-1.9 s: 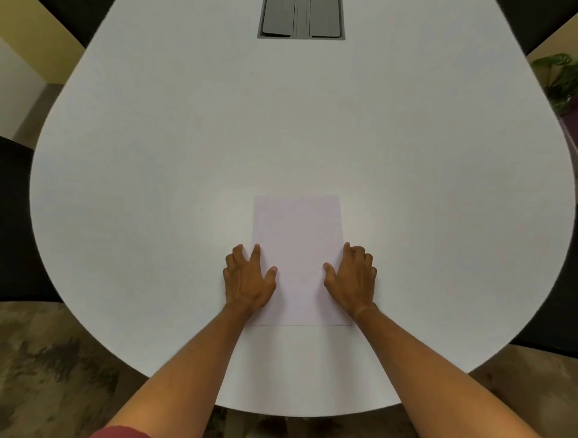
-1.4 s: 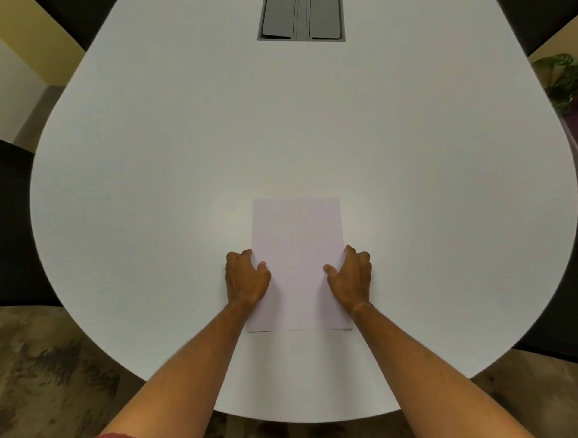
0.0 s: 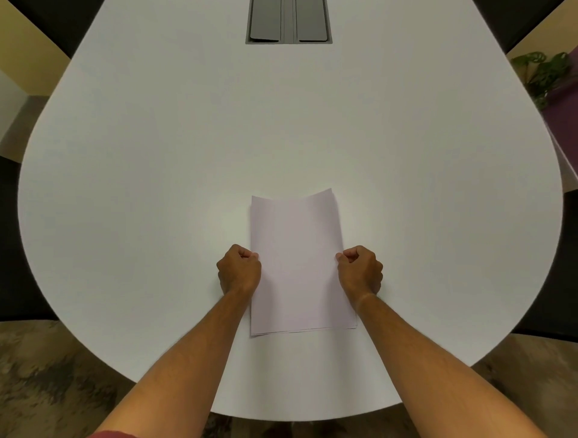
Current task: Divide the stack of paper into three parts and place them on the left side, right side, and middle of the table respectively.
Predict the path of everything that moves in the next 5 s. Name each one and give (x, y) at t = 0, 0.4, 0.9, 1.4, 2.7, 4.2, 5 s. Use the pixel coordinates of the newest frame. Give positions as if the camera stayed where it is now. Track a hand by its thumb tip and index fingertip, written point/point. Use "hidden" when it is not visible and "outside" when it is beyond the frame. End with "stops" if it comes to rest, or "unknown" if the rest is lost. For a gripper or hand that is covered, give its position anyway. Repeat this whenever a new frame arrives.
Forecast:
white paper sheet: (299, 264) (297, 261) (300, 259) (346, 253) (421, 210) (403, 203) (449, 191)
left hand: (251, 254)/(250, 257) (250, 253)/(249, 256) (249, 250)/(252, 251) (299, 244)/(302, 246) (407, 211)/(412, 210) (418, 210)/(422, 212) (438, 184)/(411, 176)
right hand: (342, 253)/(344, 257) (339, 252)/(340, 255) (347, 259)/(348, 258) (410, 256)/(411, 255) (496, 179)/(494, 180) (458, 164)/(458, 163) (471, 164)/(477, 149)

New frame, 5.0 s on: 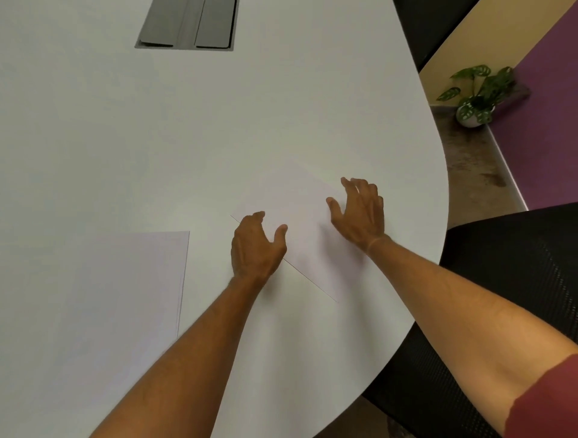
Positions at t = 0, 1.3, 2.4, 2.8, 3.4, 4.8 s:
left hand: (283, 225)/(262, 212) (123, 382)/(61, 293) (51, 331)/(21, 276) (76, 319)/(54, 286) (73, 305)/(61, 302) (51, 313)/(56, 307)
right hand: (332, 199)/(345, 181) (162, 366)/(214, 288) (96, 320)/(137, 269) (133, 308)/(174, 274) (148, 304)/(182, 288) (165, 302)/(175, 297)

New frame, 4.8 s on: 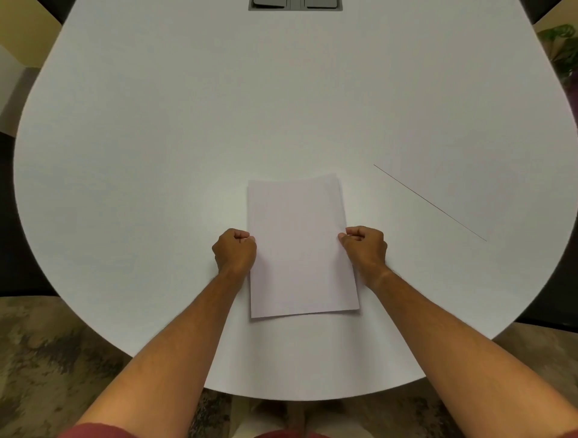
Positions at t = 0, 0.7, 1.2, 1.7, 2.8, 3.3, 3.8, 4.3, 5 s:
white paper sheet: (299, 244) (261, 237) (189, 254) (128, 253) (114, 170) (123, 160) stops
left hand: (247, 240)/(247, 237) (201, 241)/(202, 242) (114, 252)/(112, 253) (51, 235)/(50, 236) (76, 139)/(75, 139) (102, 126)/(103, 126) (112, 126)/(113, 125) (111, 126)/(113, 126) (105, 133)/(104, 107)
right hand: (341, 234)/(345, 231) (308, 230)/(313, 226) (236, 246)/(242, 241) (173, 254)/(186, 248) (139, 185)/(146, 186) (135, 184)/(137, 185) (132, 183)/(136, 184) (131, 182)/(132, 184) (119, 170)/(144, 162)

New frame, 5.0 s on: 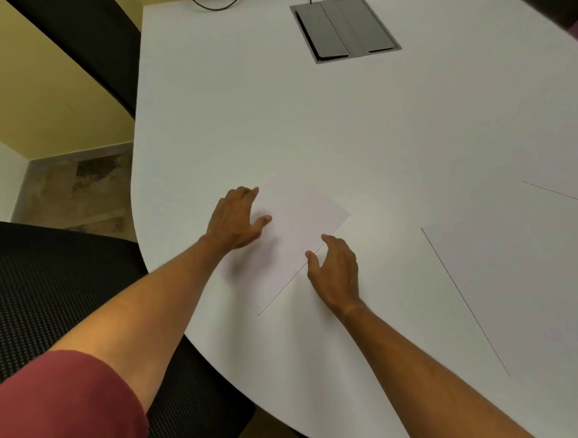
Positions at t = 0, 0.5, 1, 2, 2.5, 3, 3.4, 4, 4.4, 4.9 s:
left hand: (268, 214)/(253, 187) (313, 249)/(289, 193) (421, 290)/(388, 215) outside (563, 286)/(518, 239) (545, 292)/(490, 260) (505, 289)/(450, 275) (484, 280)/(450, 280) (468, 286)/(458, 284) (470, 284)/(464, 285)
right hand: (310, 251)/(324, 235) (332, 263)/(361, 214) (449, 298)/(499, 233) outside outside outside (556, 277)/(549, 238) (559, 261)/(562, 262) (554, 259)/(551, 248) (553, 256)/(553, 253)

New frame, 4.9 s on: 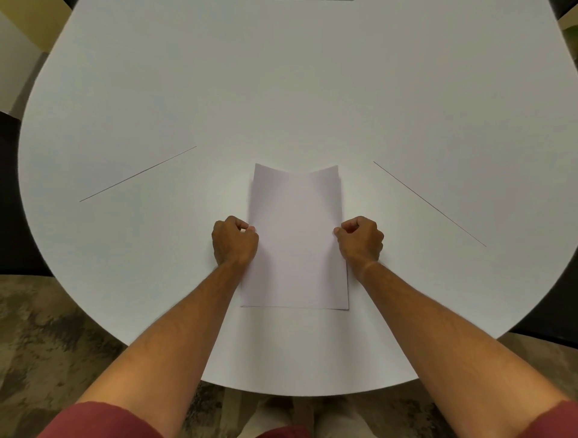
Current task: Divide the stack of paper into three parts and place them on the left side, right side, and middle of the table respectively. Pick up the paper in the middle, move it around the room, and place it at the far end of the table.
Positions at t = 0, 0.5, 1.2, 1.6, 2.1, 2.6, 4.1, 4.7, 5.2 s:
white paper sheet: (296, 238) (299, 230) (312, 209) (358, 179) outside hidden hidden outside outside
left hand: (249, 227)/(245, 227) (249, 223)/(250, 223) (248, 195)/(244, 196) (273, 157)/(272, 159) (421, 160)/(416, 169) unknown
right hand: (338, 228)/(343, 227) (341, 220)/(347, 216) (370, 203)/(374, 200) (445, 177)/(445, 176) outside unknown

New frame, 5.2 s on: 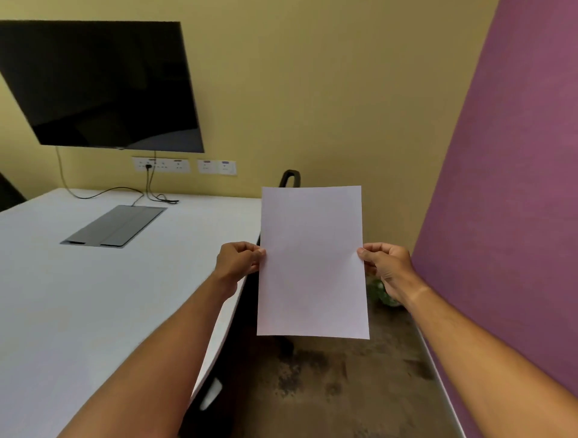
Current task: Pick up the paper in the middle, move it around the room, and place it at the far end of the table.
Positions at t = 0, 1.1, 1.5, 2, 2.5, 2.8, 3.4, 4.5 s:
white paper sheet: (312, 260) (207, 190) (191, 194) (197, 212) (207, 222) (208, 224) (210, 225) (208, 218)
left hand: (262, 252)/(261, 256) (170, 206)/(171, 206) (165, 210)/(166, 209) (180, 225)/(180, 226) (196, 234)/(196, 235) (199, 236)/(199, 235) (200, 235)/(201, 236) (196, 219)/(180, 220)
right hand: (358, 254)/(360, 252) (224, 182)/(225, 181) (207, 184)/(209, 183) (208, 201)/(208, 200) (212, 212)/(212, 212) (213, 216)/(212, 214) (213, 216)/(212, 216) (209, 213)/(211, 205)

